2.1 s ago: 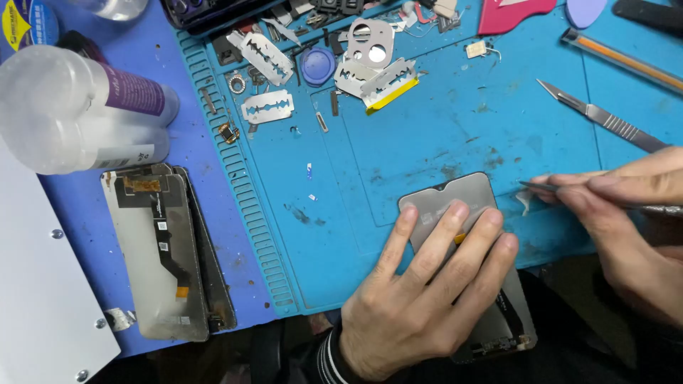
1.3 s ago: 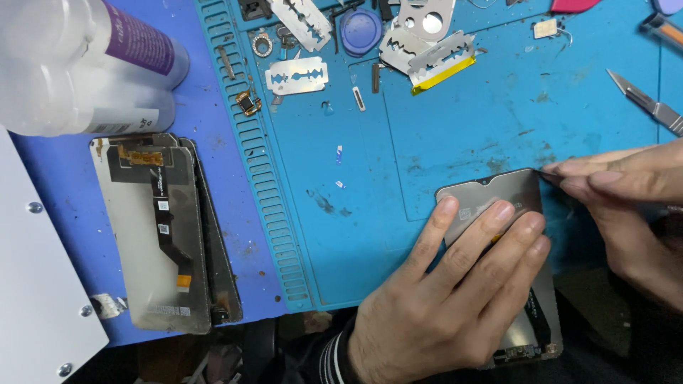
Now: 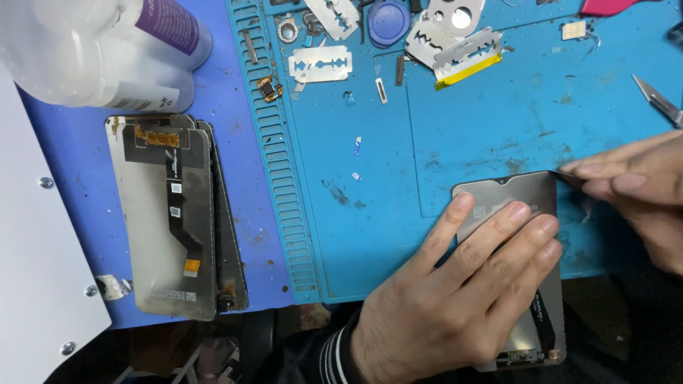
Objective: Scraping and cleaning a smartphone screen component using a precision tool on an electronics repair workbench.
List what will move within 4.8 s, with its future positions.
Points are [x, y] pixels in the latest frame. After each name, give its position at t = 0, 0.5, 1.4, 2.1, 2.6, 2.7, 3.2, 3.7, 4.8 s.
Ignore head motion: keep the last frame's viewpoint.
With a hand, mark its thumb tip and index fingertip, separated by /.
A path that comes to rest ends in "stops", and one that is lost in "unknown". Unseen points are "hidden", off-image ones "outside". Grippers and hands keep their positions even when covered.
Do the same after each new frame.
slim metal scraping tool: [653, 199] [650, 192] [648, 195] [658, 196] [659, 198] [661, 203] [662, 197] [667, 192] [667, 192]
right hand: [598, 172]/[582, 179] [578, 170]/[569, 172] [601, 190]/[571, 186] [598, 182]/[587, 176] [608, 217]/[596, 188] [607, 195]/[585, 189] [600, 184]/[590, 189] [583, 205]/[562, 184] [602, 179]/[585, 171]

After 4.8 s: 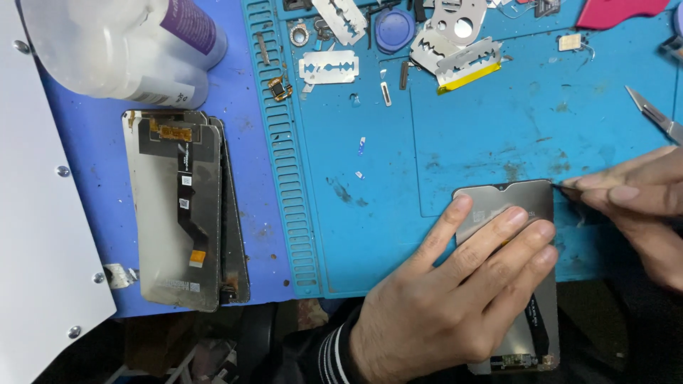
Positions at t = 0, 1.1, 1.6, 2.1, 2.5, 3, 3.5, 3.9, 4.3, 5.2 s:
slim metal scraping tool: [656, 208] [663, 202] [653, 195] [657, 192] [662, 177] [663, 175] [665, 169] [653, 173] [651, 179] [634, 187]
right hand: [596, 193]/[580, 185] [597, 180]/[575, 180] [586, 184]/[572, 184] [593, 180]/[574, 178] [598, 173]/[590, 172] [591, 175]/[593, 180] [599, 167]/[589, 169] [589, 169]/[580, 178] [573, 192]/[590, 191] [574, 188]/[569, 189]

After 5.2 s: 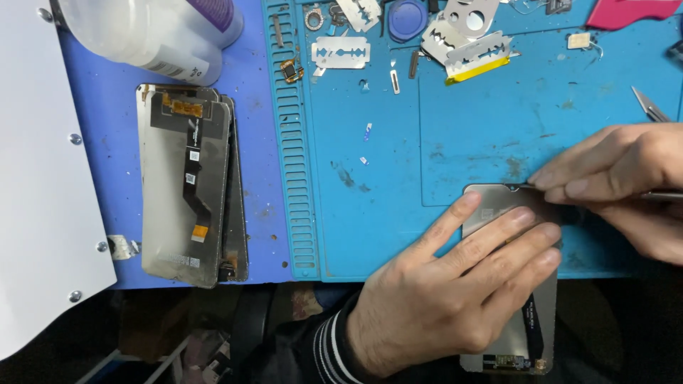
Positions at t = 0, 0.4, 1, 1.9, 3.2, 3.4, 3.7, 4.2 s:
gray smartphone screen panel with flex cable: [510, 278] [510, 280] [506, 281] [505, 280] [463, 246] [480, 260] [499, 248] [506, 268]
slim metal scraping tool: [630, 194] [647, 195] [631, 197] [633, 201] [668, 218] outside outside outside
left hand: [535, 276]/[554, 257] [536, 277]/[554, 258] [532, 280]/[552, 258] [534, 278]/[553, 259] [411, 327]/[438, 264] [490, 347]/[478, 247] [498, 305]/[518, 255] [519, 328]/[527, 279]
right hand: [573, 195]/[568, 195] [587, 197]/[568, 199] [577, 196]/[562, 202] [573, 200]/[551, 203] [600, 195]/[594, 205] [623, 212]/[649, 216] outside [679, 233]/[682, 215]

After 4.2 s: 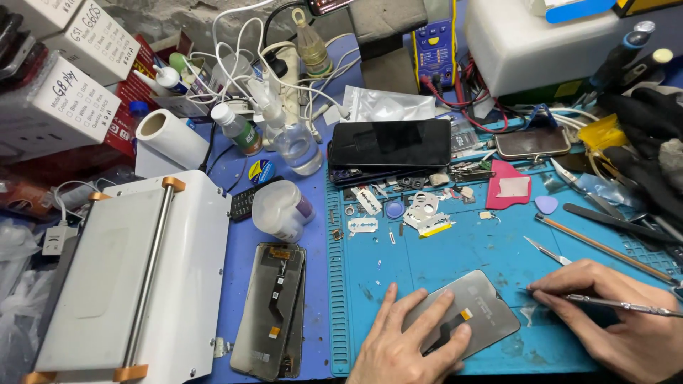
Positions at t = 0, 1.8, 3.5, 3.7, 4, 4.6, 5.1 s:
gray smartphone screen panel with flex cable: [454, 323] [464, 307] stops
slim metal scraping tool: [603, 303] [588, 285] [588, 285] [588, 285] [588, 285] [603, 295] [609, 296]
left hand: [471, 363]/[465, 327] [482, 324]/[489, 320] [487, 319]/[482, 320] [483, 317]/[481, 315] [498, 362]/[491, 320] [487, 332]/[502, 307] [487, 331]/[498, 310]
right hand: [540, 297]/[533, 286] [672, 306]/[653, 289] unknown

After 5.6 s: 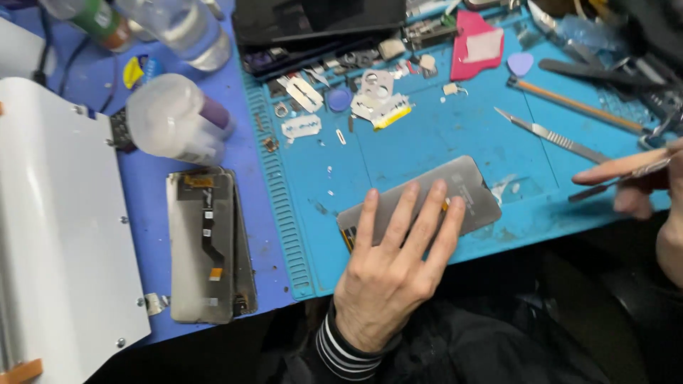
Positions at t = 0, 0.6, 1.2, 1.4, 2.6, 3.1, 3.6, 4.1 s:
gray smartphone screen panel with flex cable: [419, 213] [403, 212] stops
slim metal scraping tool: [640, 173] [618, 217] [529, 199] [540, 215] [521, 198] [519, 179] [525, 204] [522, 188]
left hand: [445, 229]/[459, 200] [446, 220]/[476, 190] [448, 205]/[449, 184] [449, 205]/[446, 184] stops
right hand: [650, 149]/[590, 178] [566, 213]/[547, 210] [502, 188]/[511, 203] [509, 199]/[505, 210] [489, 195]/[478, 191] [485, 174]/[482, 185] [503, 200]/[485, 193] [495, 186]/[488, 186]

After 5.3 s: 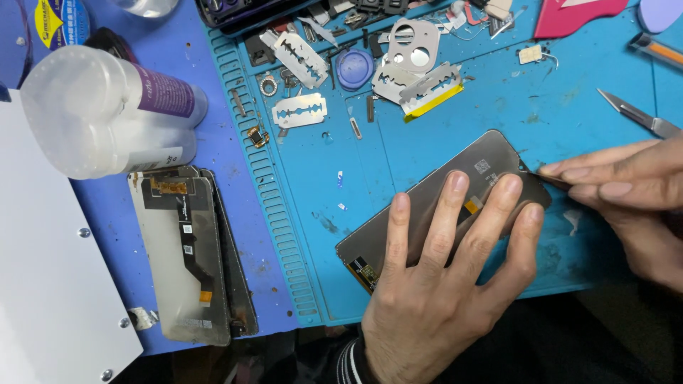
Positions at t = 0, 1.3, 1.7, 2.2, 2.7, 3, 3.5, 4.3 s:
slim metal scraping tool: [637, 205] [638, 191] [625, 230] [635, 215] [638, 193] [628, 205] [621, 214] [635, 194]
right hand: [582, 187]/[565, 181] [579, 173]/[566, 175] [583, 206]/[557, 187] [579, 198]/[554, 188] [576, 177]/[559, 169] [574, 170]/[549, 169] [581, 192]/[561, 184] [573, 163]/[554, 165]

